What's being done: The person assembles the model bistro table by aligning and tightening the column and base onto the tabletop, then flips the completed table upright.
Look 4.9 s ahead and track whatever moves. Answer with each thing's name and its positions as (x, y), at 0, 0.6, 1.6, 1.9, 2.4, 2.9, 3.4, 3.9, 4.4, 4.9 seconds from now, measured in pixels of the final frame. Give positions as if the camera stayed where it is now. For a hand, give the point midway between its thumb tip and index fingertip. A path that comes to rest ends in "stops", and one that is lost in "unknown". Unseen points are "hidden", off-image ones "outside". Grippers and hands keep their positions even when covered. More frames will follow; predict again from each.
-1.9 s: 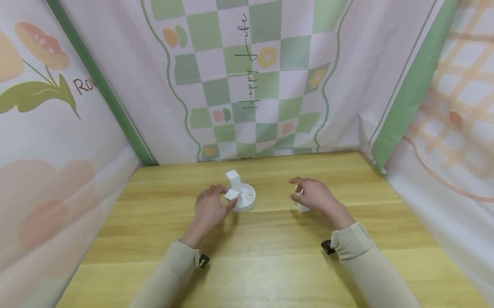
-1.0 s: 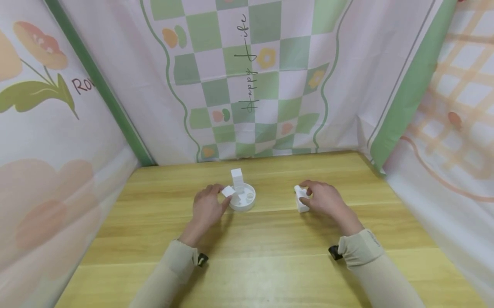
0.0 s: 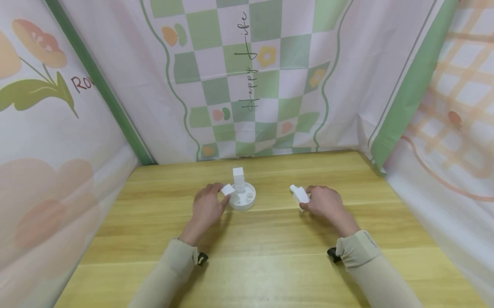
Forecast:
white square table leg: (300, 195) (299, 195) (291, 188) (288, 189) (281, 187) (272, 186) (264, 187) (258, 188) (255, 189) (251, 188)
right hand: (313, 198) (313, 198) (305, 191) (302, 189) (295, 188) (286, 186) (277, 187) (271, 188) (266, 189) (262, 186)

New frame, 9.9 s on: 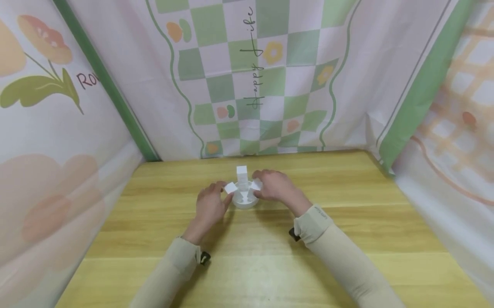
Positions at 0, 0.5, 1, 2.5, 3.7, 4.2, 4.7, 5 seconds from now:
white round tabletop with two attached legs: (245, 196) (245, 195) (246, 196) (245, 196) (245, 192) (246, 186) (245, 183) (245, 181)
white square table leg: (255, 187) (255, 188) (256, 188) (255, 189) (258, 182) (257, 174) (259, 168) (258, 166)
left hand: (240, 189) (239, 189) (239, 189) (244, 199) (244, 192) (245, 186) stops

